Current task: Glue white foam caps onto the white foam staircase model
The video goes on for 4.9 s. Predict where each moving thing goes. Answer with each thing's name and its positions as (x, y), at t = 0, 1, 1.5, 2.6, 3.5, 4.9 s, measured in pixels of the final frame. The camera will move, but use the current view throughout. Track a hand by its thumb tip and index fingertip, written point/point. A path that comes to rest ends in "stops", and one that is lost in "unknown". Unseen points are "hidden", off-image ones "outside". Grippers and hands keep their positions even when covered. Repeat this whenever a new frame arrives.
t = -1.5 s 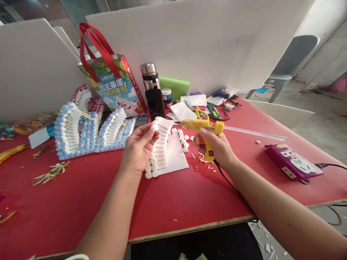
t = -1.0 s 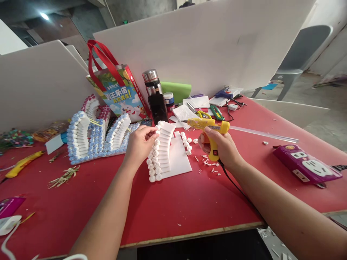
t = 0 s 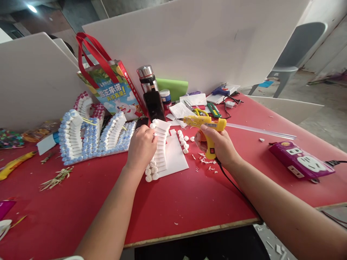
yellow hot glue gun: (208, 126) (206, 126) (206, 126) (206, 126) (227, 133) (233, 132)
left hand: (155, 136)/(156, 137) (150, 139)/(150, 135) (149, 134)/(154, 136) (151, 134)/(154, 136) (137, 135)/(142, 134) (152, 141)/(152, 135)
right hand: (202, 126)/(201, 140) (199, 128)/(199, 141) (200, 128)/(199, 141) (200, 127)/(198, 140) (223, 136)/(225, 140) (156, 136)/(160, 139)

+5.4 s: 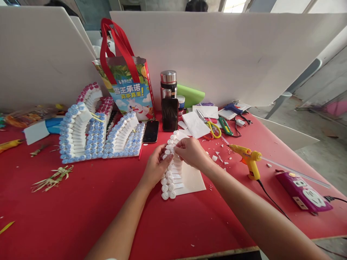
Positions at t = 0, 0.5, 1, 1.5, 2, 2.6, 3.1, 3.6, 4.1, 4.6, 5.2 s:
white foam staircase model: (173, 165) (174, 165) (174, 164) (175, 163) (180, 162) (184, 168) stops
left hand: (175, 154)/(171, 145) (175, 154)/(171, 144) (175, 155)/(172, 145) (171, 150)/(172, 145) (172, 146)/(172, 147) unknown
right hand: (179, 151)/(179, 155) (179, 149)/(179, 152) (176, 150)/(176, 149) (195, 149)/(193, 151) (226, 170)/(222, 171) (265, 186)/(263, 183) (271, 181)/(271, 181) unknown

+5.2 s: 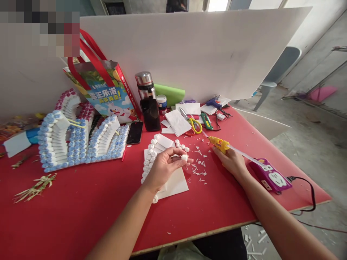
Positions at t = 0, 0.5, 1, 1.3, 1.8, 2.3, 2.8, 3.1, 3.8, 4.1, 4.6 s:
yellow hot glue gun: (221, 144) (202, 136) (173, 146) (173, 148) (172, 150) stops
white foam cap: (184, 157) (146, 140) (144, 145) (147, 144) (148, 147) (147, 146) stops
left hand: (189, 160)/(187, 156) (145, 143)/(143, 136) (143, 147)/(143, 141) (146, 147)/(146, 142) (149, 149)/(148, 143) (148, 148)/(147, 143) (149, 148)/(148, 143) (148, 149)/(147, 143) stops
right hand: (214, 148)/(221, 157) (196, 143)/(193, 148) (171, 152)/(174, 164) (170, 154)/(176, 166) (168, 155)/(176, 168) (169, 155)/(177, 168) (168, 156)/(177, 169) (169, 155)/(178, 168) (169, 156)/(176, 167) stops

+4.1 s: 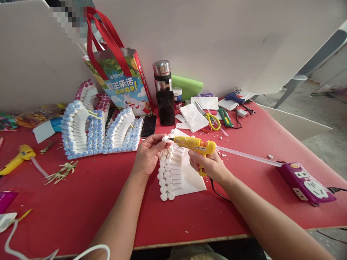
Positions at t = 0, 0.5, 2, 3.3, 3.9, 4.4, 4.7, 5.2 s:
yellow hot glue gun: (198, 147) (197, 147) (254, 149) stops
white foam cap: (165, 139) (165, 137) (168, 139) hidden (178, 143) (169, 142) stops
left hand: (166, 142)/(164, 136) (165, 141)/(163, 135) (167, 142)/(166, 136) (189, 154)/(204, 139) (160, 138)/(163, 133) (171, 148)/(169, 137) stops
right hand: (190, 151)/(197, 164) (188, 152)/(195, 164) (243, 157)/(259, 166) (194, 154)/(196, 154) (180, 145)/(184, 143) (177, 144)/(177, 142) (176, 145)/(176, 144) (176, 146)/(176, 146)

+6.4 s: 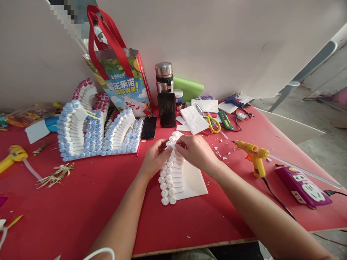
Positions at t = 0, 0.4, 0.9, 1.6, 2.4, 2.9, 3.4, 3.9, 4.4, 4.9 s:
white foam staircase model: (173, 168) (173, 168) (173, 168) (176, 167) (177, 170) (180, 172) (180, 170) (181, 173) stops
left hand: (173, 147)/(173, 140) (174, 148)/(173, 140) (171, 143)/(172, 139) (175, 145)/(174, 142) (179, 148)/(176, 143) (175, 144)/(175, 143) (179, 147)/(174, 142) (169, 142)/(165, 139) (162, 140)/(163, 146) (167, 143)/(167, 146)
right hand: (180, 145)/(180, 151) (181, 146)/(182, 152) (192, 146)/(187, 146) (186, 157)/(179, 149) (187, 162)/(177, 148) (194, 153)/(185, 142) (216, 141)/(211, 141) (211, 147)/(211, 148) (202, 151)/(213, 156) (206, 144)/(198, 140)

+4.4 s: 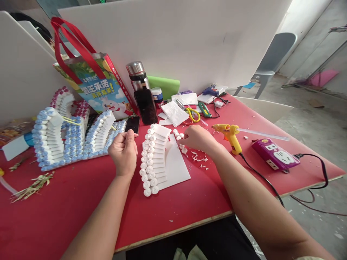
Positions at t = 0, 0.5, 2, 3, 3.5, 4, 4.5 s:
white foam cap: hidden hidden (164, 131) (150, 136) (152, 138) (156, 139) (159, 140)
left hand: (132, 131)/(137, 138) (138, 133)/(141, 137) (151, 141)/(146, 130) (150, 138)/(155, 133) (150, 138)/(156, 137) (159, 144)/(158, 138) (161, 146)/(162, 139)
right hand: (181, 140)/(190, 142) (184, 133)/(177, 131) (168, 130)/(166, 127) (168, 131)/(168, 128) (169, 127)/(174, 131) (162, 136)/(165, 137) (161, 140)/(164, 145)

